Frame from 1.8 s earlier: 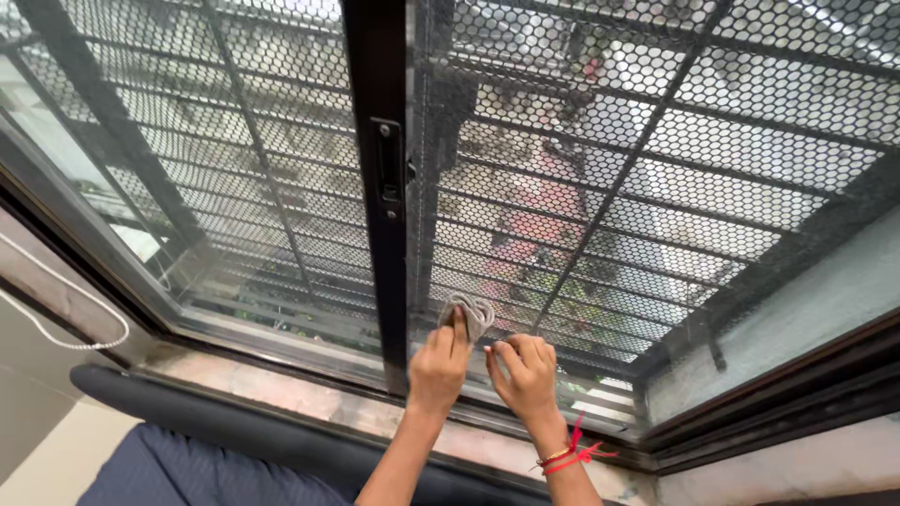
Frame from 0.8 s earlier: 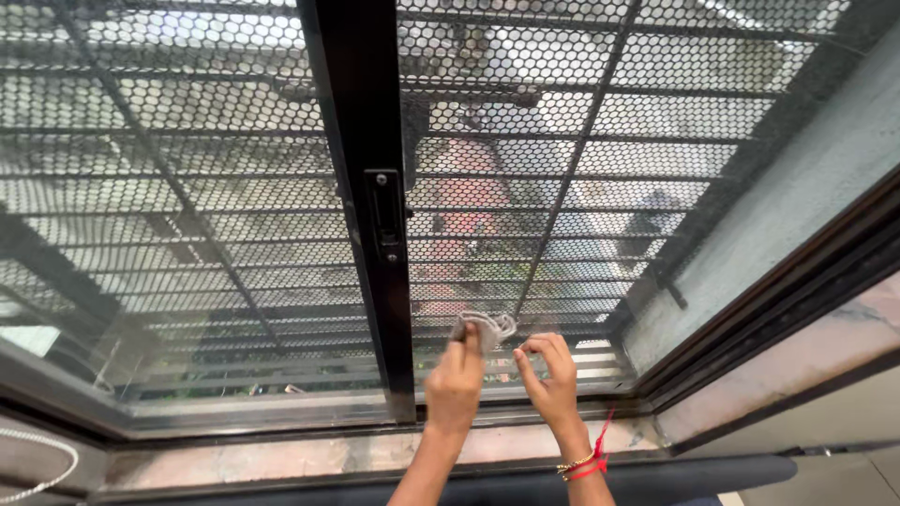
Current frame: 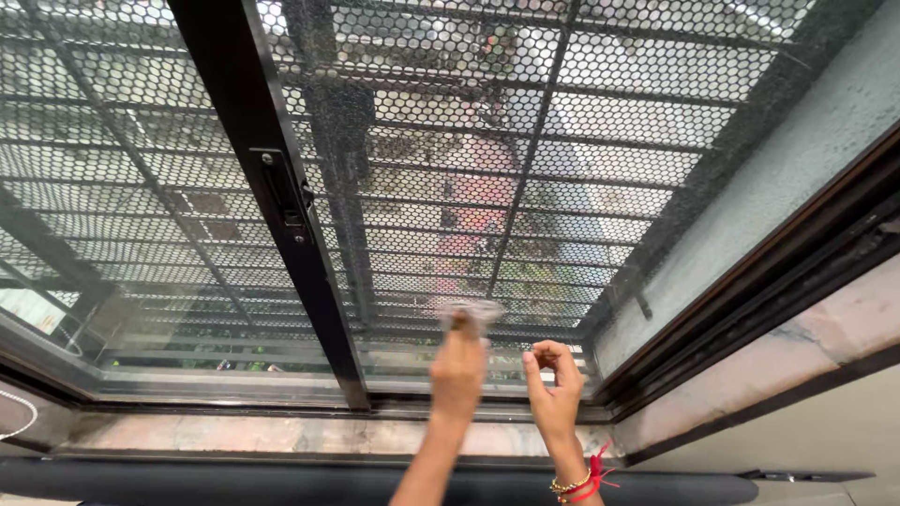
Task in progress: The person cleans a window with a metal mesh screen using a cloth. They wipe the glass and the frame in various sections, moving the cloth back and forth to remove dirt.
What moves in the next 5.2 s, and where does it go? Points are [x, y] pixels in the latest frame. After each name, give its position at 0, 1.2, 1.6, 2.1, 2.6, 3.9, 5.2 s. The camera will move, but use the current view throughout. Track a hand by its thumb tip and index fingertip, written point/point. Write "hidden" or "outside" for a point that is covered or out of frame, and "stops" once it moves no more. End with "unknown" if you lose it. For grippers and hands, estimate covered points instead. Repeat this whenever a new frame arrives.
grey cleaning cloth: [468, 313] [555, 351] [564, 346] [598, 324] [625, 320] [657, 322] [662, 325]
left hand: [482, 345]/[465, 317] [535, 357]/[525, 332] [543, 358]/[549, 338] [504, 336]/[521, 310] [450, 327]/[508, 304] [452, 339]/[506, 313] [446, 340]/[484, 314]
right hand: [528, 355]/[535, 348] [561, 359]/[573, 353] [531, 374]/[577, 355] [570, 332]/[604, 318] [620, 336]/[628, 316] [640, 344]/[652, 311] [638, 344]/[654, 313]

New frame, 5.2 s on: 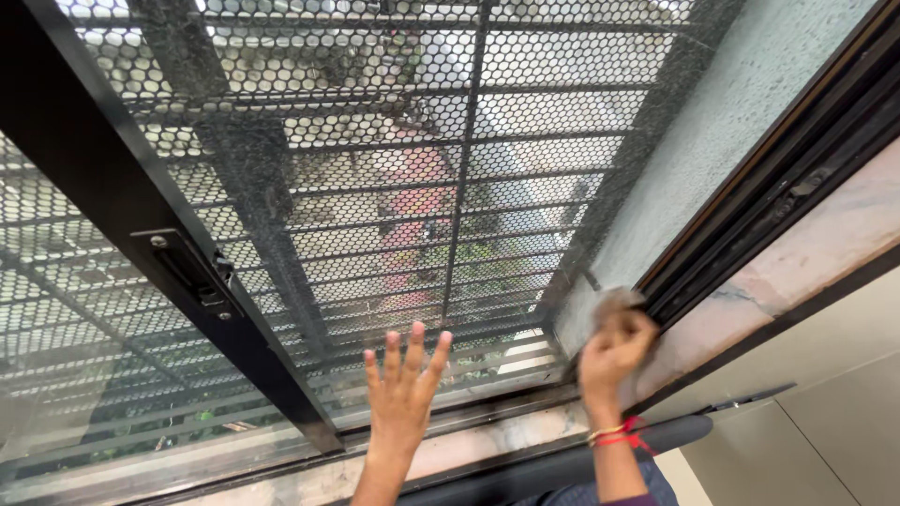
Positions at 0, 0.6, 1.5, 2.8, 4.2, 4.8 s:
grey cleaning cloth: [617, 309] [552, 327] [585, 311] [579, 314] [624, 310] [576, 317]
left hand: [414, 366]/[449, 335] [414, 366]/[446, 337] [401, 361]/[416, 328] [374, 366]/[421, 330] [385, 363]/[425, 330] [391, 371]/[424, 334]
right hand: [599, 331]/[609, 300] [560, 346]/[561, 310] [595, 321]/[591, 291] [574, 340]/[576, 306] [608, 332]/[611, 305] [585, 337]/[582, 306]

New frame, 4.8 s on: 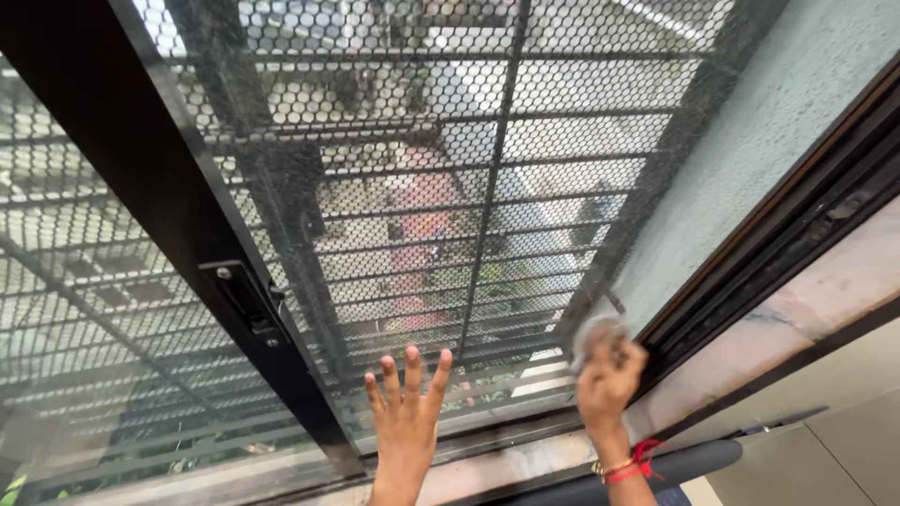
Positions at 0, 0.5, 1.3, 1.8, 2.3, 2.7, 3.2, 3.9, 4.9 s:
grey cleaning cloth: [598, 339] [613, 340] [602, 340] [615, 350] [653, 335] [652, 333] [597, 349] [625, 334] [602, 343]
left hand: [411, 391]/[446, 354] [412, 390]/[438, 355] [430, 382]/[451, 351] [450, 387]/[458, 350] [448, 388]/[453, 351] [450, 393]/[451, 354] [451, 392]/[451, 353] [433, 385]/[430, 356] [422, 395]/[416, 363]
right hand: [606, 359]/[604, 327] [612, 360]/[607, 329] [588, 351]/[597, 335] [614, 362]/[615, 350] [643, 350]/[649, 327] [641, 348]/[649, 326] [605, 367]/[605, 342] [620, 352]/[626, 323] [606, 361]/[612, 339]

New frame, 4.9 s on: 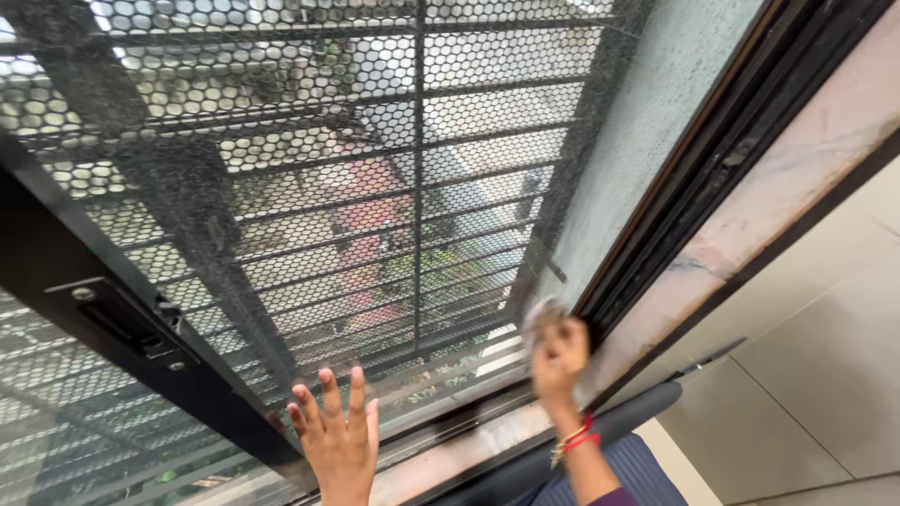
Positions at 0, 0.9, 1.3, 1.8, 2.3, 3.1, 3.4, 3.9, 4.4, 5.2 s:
grey cleaning cloth: [543, 320] [569, 308] [530, 319] [468, 319] [402, 349] [280, 416] [308, 416] [395, 375] [499, 349] [553, 334]
left hand: [373, 400]/[359, 371] [365, 409]/[352, 381] [351, 419]/[353, 384] [341, 429]/[338, 393] [333, 441]/[324, 401] [278, 476]/[261, 453] [300, 461]/[283, 438] [374, 420]/[368, 391] [412, 399]/[409, 362] [387, 390]/[402, 356]
right hand: [549, 336]/[551, 315] [562, 322]/[561, 305] [534, 334]/[528, 311] [460, 335]/[455, 320] [398, 373]/[382, 359] [293, 434]/[257, 417] [320, 427]/[298, 412] [407, 392]/[397, 383] [497, 357]/[491, 349] [557, 329]/[564, 314]

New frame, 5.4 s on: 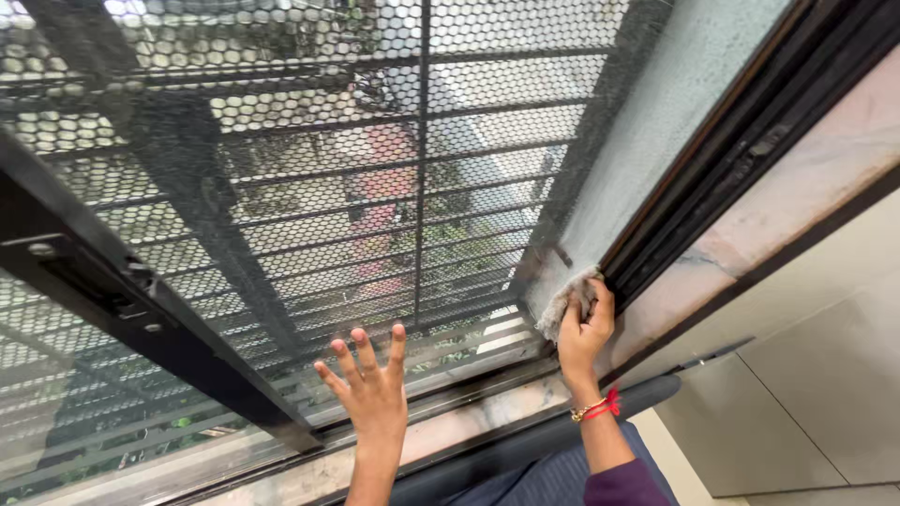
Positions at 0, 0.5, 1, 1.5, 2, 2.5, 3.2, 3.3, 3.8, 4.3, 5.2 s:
grey cleaning cloth: [570, 299] [541, 307] [506, 318] [518, 305] [581, 282] [578, 294] [568, 285] [551, 290] [508, 308] [479, 317] [537, 298]
left hand: [375, 366]/[399, 328] [368, 371]/[398, 328] [367, 373]/[396, 329] [395, 364]/[391, 333] [404, 359]/[402, 329] [427, 369]/[419, 332] [421, 365]/[416, 330] [418, 366]/[414, 333] [408, 361]/[406, 332] [386, 368]/[414, 329] [414, 366]/[419, 329]
right hand: [571, 299]/[584, 284] [548, 320]/[555, 294] [518, 330]/[515, 313] [524, 320]/[521, 307] [575, 304]/[582, 280] [576, 310]/[578, 286] [557, 303]/[555, 280] [537, 317]/[547, 293] [487, 319]/[507, 299] [484, 337]/[477, 327] [535, 316]/[534, 303]

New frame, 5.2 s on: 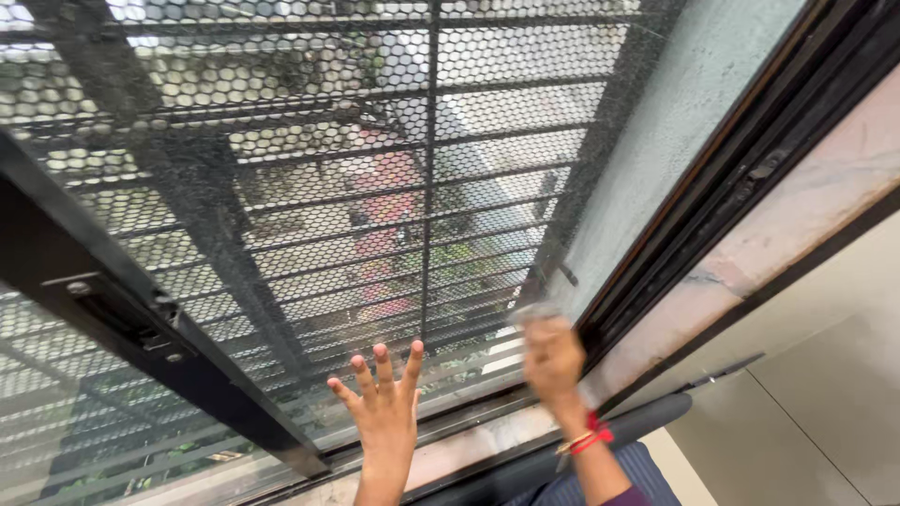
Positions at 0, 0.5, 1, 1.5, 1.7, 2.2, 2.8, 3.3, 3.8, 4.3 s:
grey cleaning cloth: [536, 319] [595, 307] [592, 307] [547, 330] [579, 308] [597, 304] [526, 335] [533, 328] [584, 313] [599, 301]
left hand: [414, 385]/[419, 348] [398, 379]/[420, 347] [380, 385]/[422, 345] unknown
right hand: [534, 336]/[533, 323] [589, 310]/[607, 296] [578, 313]/[594, 290] [546, 329]/[565, 309] [570, 307]/[592, 290] [585, 302]/[593, 293] [530, 345]/[529, 335] [536, 337]/[525, 337] [582, 323]/[583, 305] [591, 321]/[593, 296]

